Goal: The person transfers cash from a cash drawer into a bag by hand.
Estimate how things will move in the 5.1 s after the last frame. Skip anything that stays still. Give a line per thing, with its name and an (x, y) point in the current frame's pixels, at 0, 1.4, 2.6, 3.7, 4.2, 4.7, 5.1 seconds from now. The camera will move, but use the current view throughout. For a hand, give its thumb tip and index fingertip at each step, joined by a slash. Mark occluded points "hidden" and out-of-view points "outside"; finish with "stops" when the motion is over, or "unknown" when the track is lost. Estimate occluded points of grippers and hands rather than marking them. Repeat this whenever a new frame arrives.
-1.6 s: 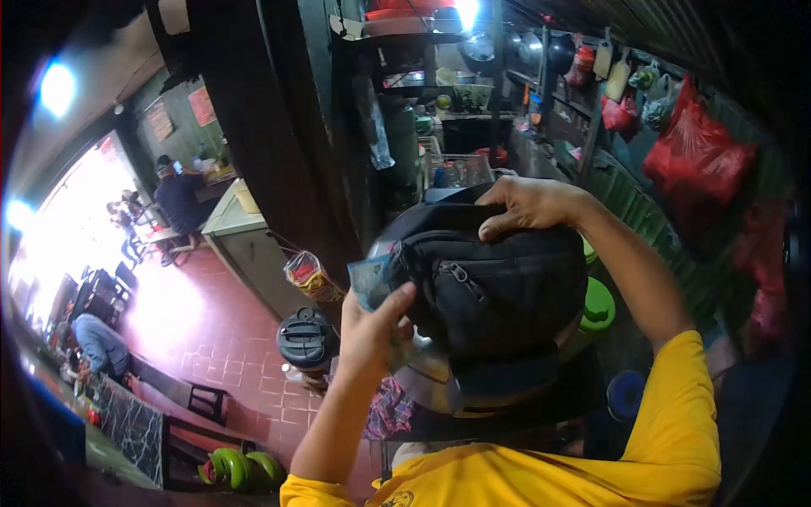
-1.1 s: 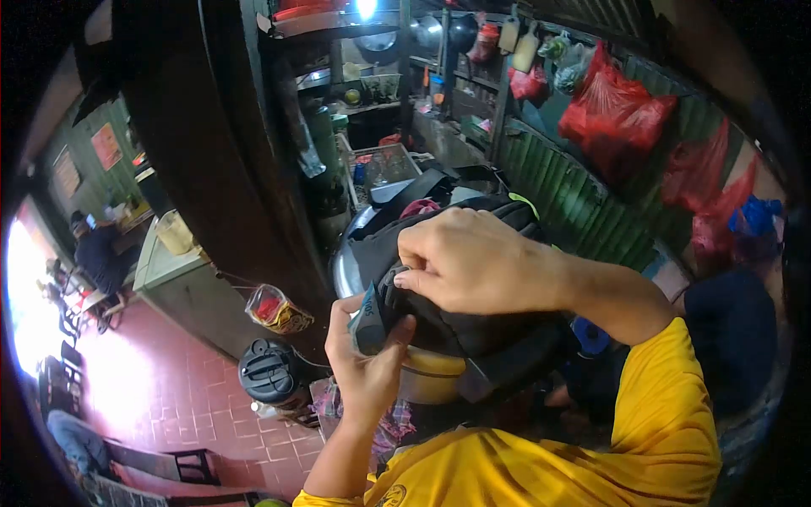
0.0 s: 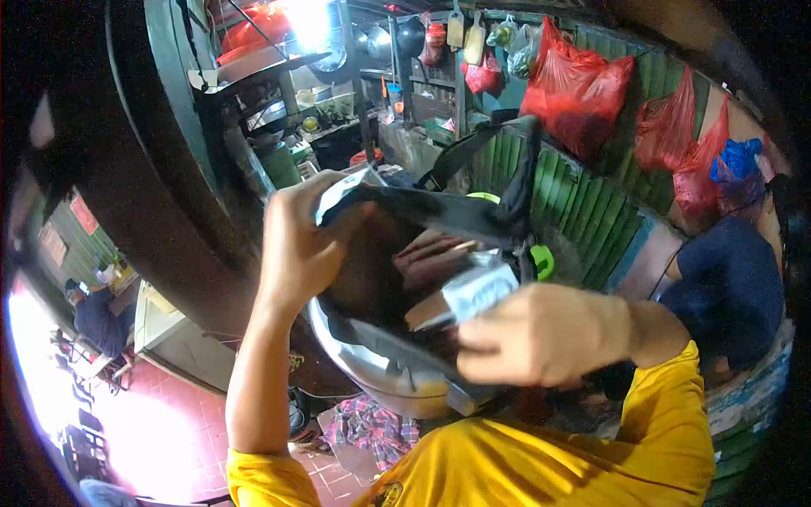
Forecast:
black waist bag: (412, 279) (432, 294) (441, 293) (451, 283) (437, 271) (438, 266) (439, 277)
blue 50000 banknote bunch: (345, 193) (438, 429) (415, 306) (397, 319) (409, 351) (413, 349) (416, 360)
thick folded wad of brown banknotes: (431, 260) (431, 260) (431, 260) (431, 260) (431, 260) (462, 296) (464, 311)
left hand: (369, 209)/(362, 192) (424, 409)/(432, 393) (408, 305)/(422, 274) (397, 312)/(390, 278) (396, 341)/(404, 318) (392, 355)/(409, 311) (392, 359)/(412, 320)
right hand: (491, 369)/(485, 356) (478, 299)/(426, 271) (485, 315)/(474, 300) (554, 321)/(559, 308) (493, 270)/(478, 246) (498, 312)/(490, 304) (504, 330)/(488, 327)

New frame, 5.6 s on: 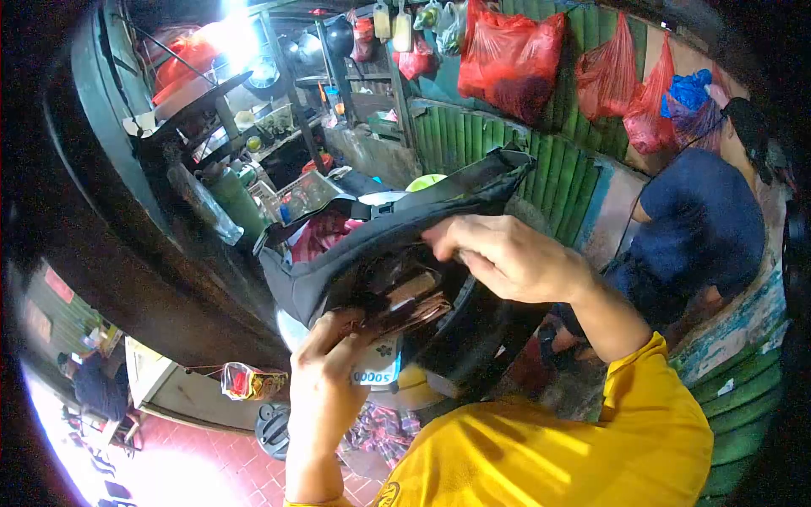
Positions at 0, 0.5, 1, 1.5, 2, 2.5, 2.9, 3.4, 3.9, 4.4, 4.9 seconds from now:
black waist bag: (387, 266) (379, 270) (378, 272) (379, 277) (383, 276) (379, 275) (376, 265) (369, 267) stops
blue 50000 banknote bunch: (378, 361) (372, 397) (375, 403) (380, 409) (379, 415) (360, 403) (324, 386) (345, 364) (363, 391) (390, 382) (444, 345)
thick folded wad of brown banknotes: (405, 304) (401, 328) (401, 334) (405, 341) (402, 340) (396, 332) (380, 316) (371, 241) (374, 268) (392, 224) (399, 216)
left hand: (359, 362)/(372, 329) (356, 385)/(372, 359) (355, 390)/(370, 370) (365, 395)/(374, 378) (365, 399)/(369, 384) (353, 389)/(361, 367) (328, 348)/(332, 340) (336, 335)/(338, 312) (358, 378)/(361, 353) (370, 376)/(378, 345) (423, 362)/(421, 331)
right hand: (464, 260)/(441, 248) (440, 240)/(423, 216) (428, 265)/(416, 255) (407, 296)/(402, 280) (424, 257)/(417, 253) (428, 260)/(417, 253) (450, 279)/(385, 254) (393, 248)/(374, 217) (400, 275)/(387, 249) (413, 228)/(397, 195) (420, 226)/(406, 191)

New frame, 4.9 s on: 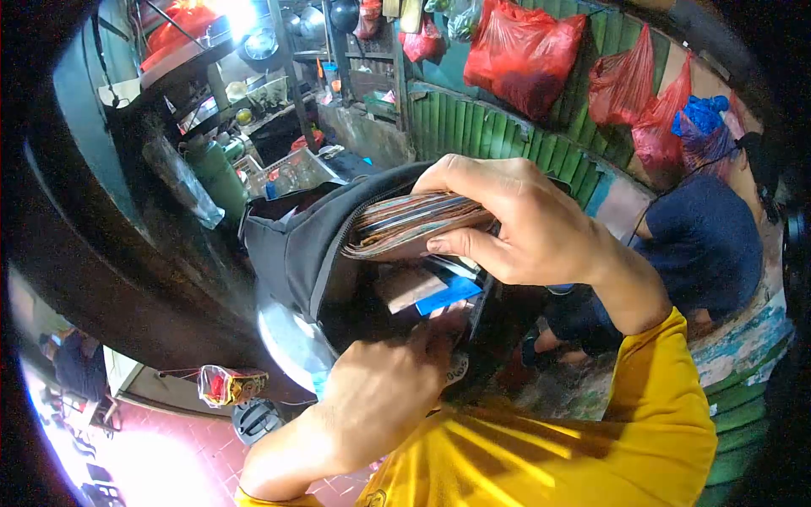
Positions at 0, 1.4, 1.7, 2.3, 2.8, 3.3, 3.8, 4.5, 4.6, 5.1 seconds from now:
black waist bag: (367, 279) (377, 281) (376, 277) (389, 279) stops
blue 50000 banknote bunch: (450, 369) (428, 379) (371, 380) (233, 377) (255, 389) (241, 385) (261, 432) (232, 449) (223, 448) (252, 440)
thick folded wad of brown banknotes: (416, 226) (431, 226) (439, 222) (413, 282) (397, 318) stops
small bunch of orange and pink banknotes: (418, 298) (410, 319) (411, 313) (268, 317) (312, 336) (285, 358) (617, 292) (516, 320) (503, 320) hidden
left hand: (426, 388)/(424, 352) (391, 380)/(396, 360) (348, 366)/(353, 352) (254, 348)/(237, 344) (291, 360)/(285, 357) (277, 358)/(279, 348) (243, 434)/(264, 382) (201, 415)/(189, 396) (216, 430)/(204, 408) (254, 437)/(229, 423)
right hand: (442, 240)/(430, 197) (464, 238)/(451, 191) (471, 233)/(462, 182) (415, 327)/(388, 305) (447, 338)/(419, 322) (459, 280)/(440, 252) (610, 253)/(604, 235) (513, 313)/(511, 306) (502, 322)/(499, 312) (486, 342)/(494, 318)

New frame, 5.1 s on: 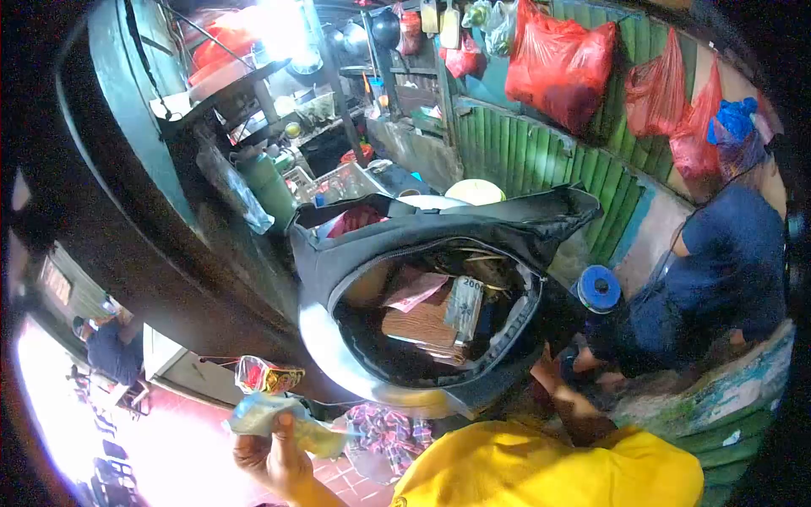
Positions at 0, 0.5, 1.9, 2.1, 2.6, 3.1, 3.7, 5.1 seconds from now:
black waist bag: (424, 292) (424, 292) (428, 281) (428, 274) (440, 257) (439, 275) (430, 285) (448, 244)
blue 50000 banknote bunch: (279, 421) (282, 421) (362, 434) (524, 391) hidden hidden (299, 412) (296, 322)
left hand: (281, 417)/(260, 404) (277, 412)/(255, 393) (402, 403)/(384, 401) (508, 368)/(526, 355) (536, 291)/(555, 276) (552, 311)/(562, 285) (303, 367)/(294, 353) (331, 301)/(298, 254)
right hand: (520, 356)/(530, 333) (511, 356)/(522, 332) (541, 290)/(547, 271) (555, 292)/(558, 269) (583, 282)/(585, 253) (540, 283)/(544, 265) (550, 251)/(553, 245) (615, 44)/(608, 18)

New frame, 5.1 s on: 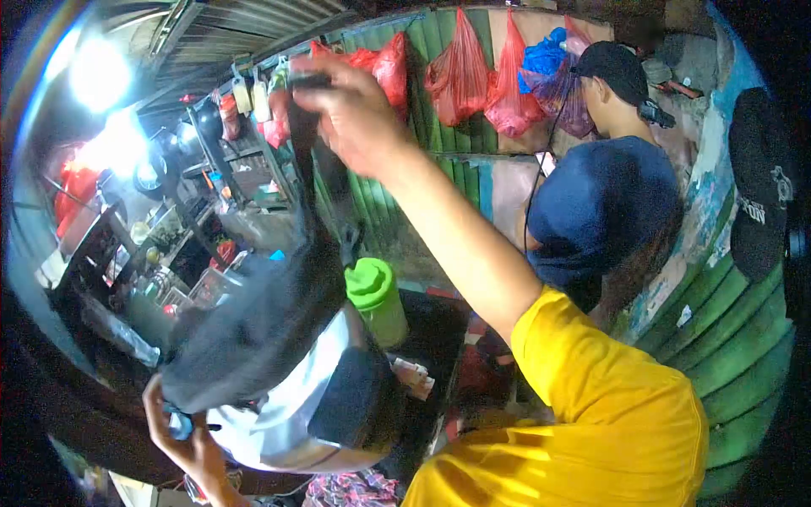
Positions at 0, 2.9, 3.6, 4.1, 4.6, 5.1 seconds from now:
black waist bag: (260, 323) (453, 105) hidden hidden hidden hidden
blue 50000 banknote bunch: (180, 425) (281, 327) outside (438, 504) (442, 464) (436, 489)
small bunch of orange and pink banknotes: (412, 376) hidden (399, 371) (407, 406) (416, 446) (410, 489)
left hand: (195, 401)/(159, 374) (220, 287)/(210, 292) outside (428, 506)/outside (424, 468)/(414, 468) (420, 488)/(411, 494)
right hand: (303, 87)/(298, 65) (396, 41)/(397, 32) (427, 371)/(408, 371) (422, 389)/(413, 397) (415, 428)/(404, 436) (407, 470)/(398, 480)

